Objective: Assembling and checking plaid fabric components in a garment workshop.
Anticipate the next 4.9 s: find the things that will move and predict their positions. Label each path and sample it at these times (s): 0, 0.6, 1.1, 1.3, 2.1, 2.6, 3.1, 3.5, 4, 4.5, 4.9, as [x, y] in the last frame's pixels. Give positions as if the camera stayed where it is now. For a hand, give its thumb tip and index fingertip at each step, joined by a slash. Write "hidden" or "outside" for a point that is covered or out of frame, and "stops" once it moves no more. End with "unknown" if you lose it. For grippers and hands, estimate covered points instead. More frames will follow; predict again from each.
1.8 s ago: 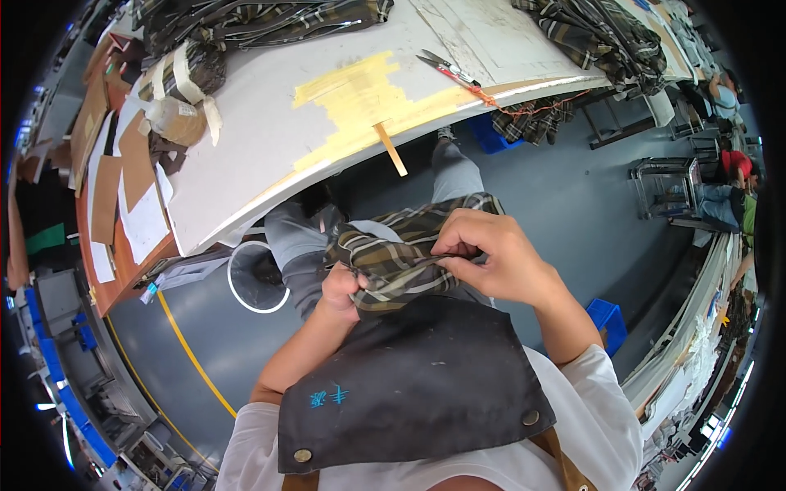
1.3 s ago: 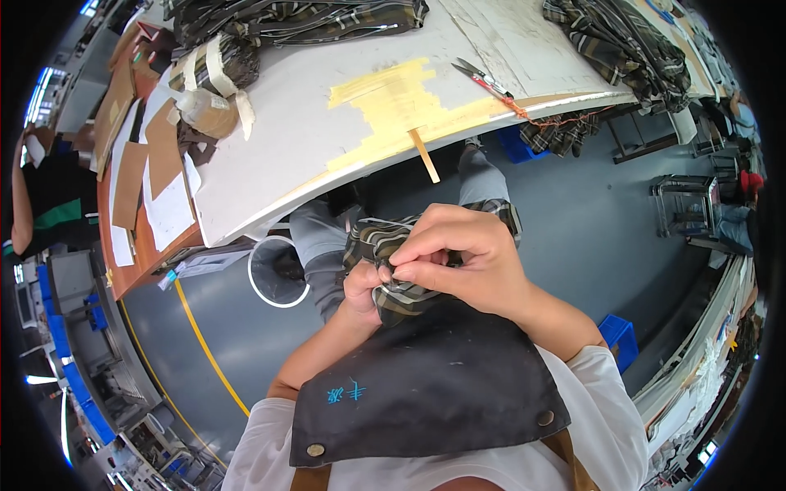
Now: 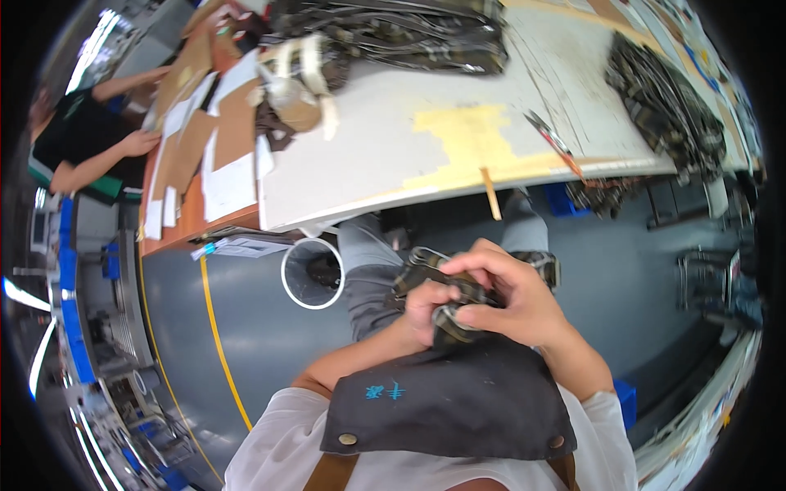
plaid fabric piece with zipper: [452, 298] [452, 291] [447, 283] stops
left hand: [448, 294]/[476, 280] [401, 271]/[458, 252] [414, 280]/[449, 255] [416, 280]/[451, 255] [427, 273]/[448, 255] [429, 274]/[442, 267] [430, 272]/[443, 263] [432, 273]/[445, 266] [427, 260]/[443, 248] [435, 265]/[448, 258] [436, 262]/[449, 253]
right hand: [458, 319]/[448, 273] [480, 288]/[489, 276] [479, 287]/[482, 278] [487, 283]/[485, 277] [483, 291]/[487, 274] [480, 286]/[481, 276] [482, 282]/[480, 278] [484, 286]/[482, 279] [480, 282]/[485, 271] [480, 287]/[486, 271] [484, 277]/[488, 264]

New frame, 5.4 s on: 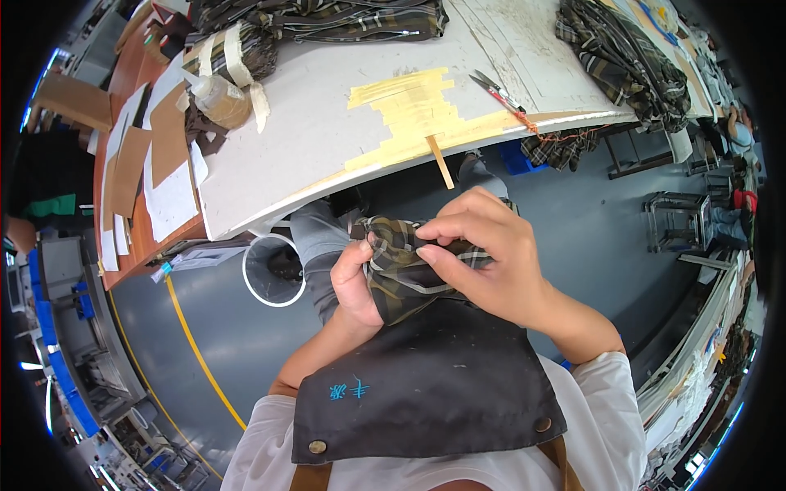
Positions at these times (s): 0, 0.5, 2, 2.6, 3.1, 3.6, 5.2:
plaid fabric piece with zipper: [405, 266] [408, 261] [397, 249] [399, 250] [403, 257] [414, 254] [404, 274]
left hand: [352, 238]/[393, 226] [369, 268]/[401, 232] [390, 278]/[400, 235] [396, 283]/[405, 238] [381, 267]/[405, 228] [401, 275]/[415, 239] [325, 279]/[392, 244]
right hand: [433, 249]/[435, 234] [432, 251]/[438, 250] [443, 263]/[436, 253] [444, 267]/[445, 263] [445, 268]/[440, 255] [436, 235]/[439, 237] [440, 260]/[451, 249]

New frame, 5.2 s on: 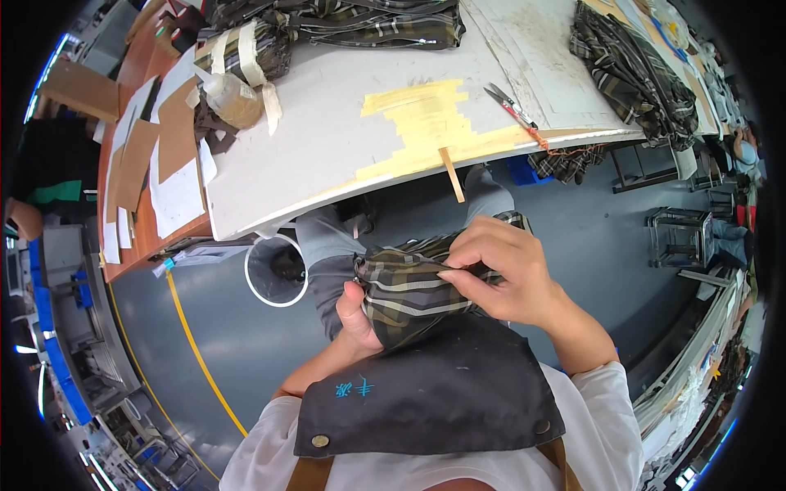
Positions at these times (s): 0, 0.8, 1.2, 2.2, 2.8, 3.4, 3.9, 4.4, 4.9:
plaid fabric piece with zipper: [411, 286] [400, 287] [398, 284] [416, 279] [436, 269] [531, 235] [500, 257] [482, 260] [468, 283]
left hand: [333, 287]/[400, 255] [351, 295]/[402, 260] [357, 284]/[394, 252] [394, 276]/[424, 253] [443, 318]/[440, 261] [485, 219]/[456, 110] [463, 232]/[442, 145] [426, 236]/[419, 166] [443, 237]/[455, 186]
right hand: [448, 273]/[459, 264] [424, 289]/[427, 281] [429, 289]/[428, 275] [398, 303]/[395, 262] [466, 270]/[471, 250] [517, 179]/[519, 173] [488, 207]/[483, 194] [483, 200]/[484, 200] [480, 218]/[480, 224]

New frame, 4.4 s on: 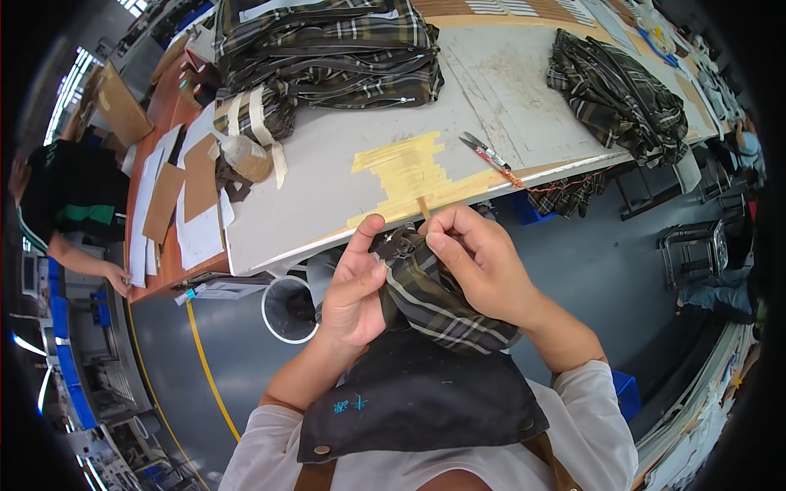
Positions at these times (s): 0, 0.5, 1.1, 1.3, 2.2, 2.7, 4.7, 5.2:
plaid fabric piece with zipper: [436, 292] [413, 315] [375, 289] [378, 280] outside outside outside outside
plaid fabric piece with zipper: [620, 96] [620, 96] [620, 96] [620, 96] [620, 96] [621, 89] [609, 174] [491, 292]
left hand: [385, 272]/[383, 215] [397, 273]/[414, 231] [418, 303]/[391, 207] [388, 289]/[384, 237] outside [333, 34]/[340, 9] [537, 211]/[539, 170] [478, 271]/[474, 239]
right hand: [432, 240]/[437, 241] [432, 256]/[435, 261] [420, 281]/[422, 257] [434, 275]/[444, 255] [605, 54]/[610, 42] [639, 93]/[642, 86] [674, 147]/[670, 127] [577, 249]/[561, 203]

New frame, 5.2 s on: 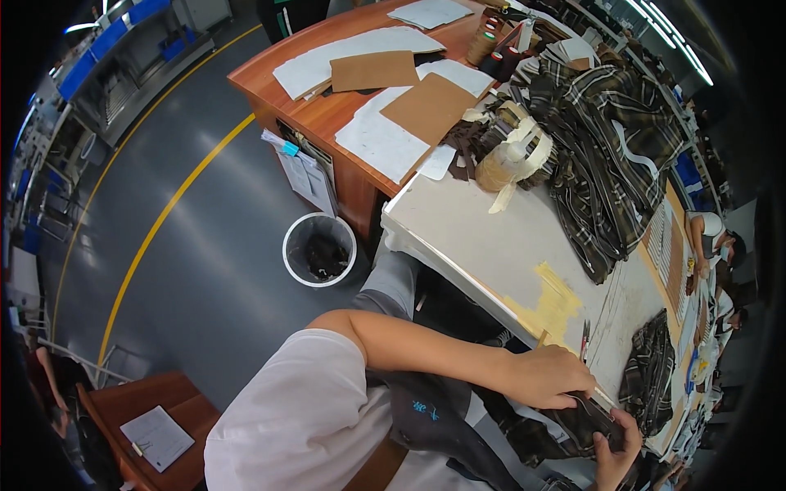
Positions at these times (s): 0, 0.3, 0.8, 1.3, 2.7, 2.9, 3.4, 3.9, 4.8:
plaid fabric piece with zipper: [567, 427] [545, 412] [533, 411] [519, 408] [509, 388] [507, 378] [497, 361] [489, 349] [489, 350]
curved stack of brown card and white paper patterns: [371, 69] [371, 69] [371, 69] [371, 69] [371, 69] [371, 69] [366, 49] [361, 54] [368, 44]
left hand: [567, 411]/[581, 395] [560, 407]/[569, 392] [546, 394]/[550, 383] [526, 377]/[526, 373] [422, 182]/[424, 170] [338, 80]/[321, 59] [332, 35]/[330, 30] [353, 75]/[350, 67] [337, 51]/[337, 51]
right hand: [591, 438]/[610, 412] [575, 415]/[590, 406] [553, 405]/[561, 400] [539, 399]/[546, 398] [544, 404]/[553, 403] [543, 395]/[553, 394] [535, 376]/[547, 378] [528, 366]/[538, 368] [525, 370]/[535, 371]

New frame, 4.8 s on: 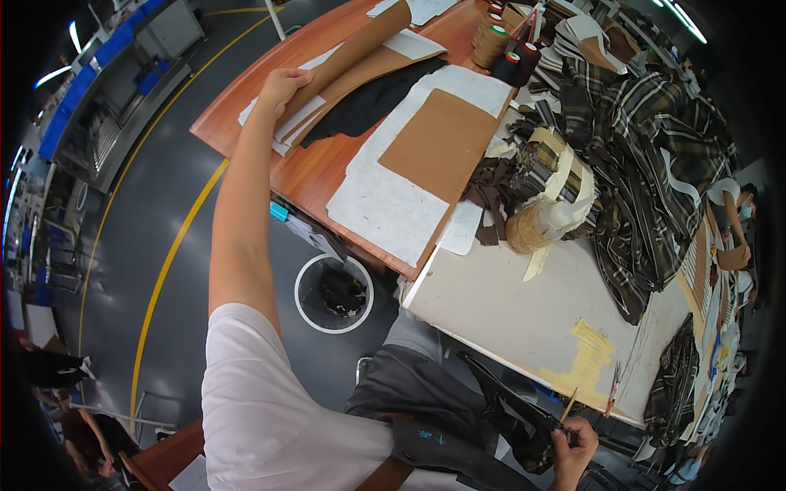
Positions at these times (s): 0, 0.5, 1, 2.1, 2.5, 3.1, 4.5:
plaid fabric piece with zipper: [521, 415] [516, 415] [516, 428] [514, 427] [516, 429] [533, 445] [515, 442]
curved stack of brown card and white paper patterns: [348, 59] [344, 74] stops
left hand: [311, 75]/[312, 74] [328, 100]/[334, 95] [495, 385]/[507, 367] [498, 409]/[508, 390] [511, 412]/[520, 399] [523, 410]/[530, 407] [513, 483]/[530, 480]
right hand: [554, 432]/[564, 430] [551, 433]/[560, 430] [537, 442]/[547, 438] [533, 451]/[543, 447] [532, 459]/[543, 456] [561, 458]/[564, 458] [533, 455]/[537, 451]

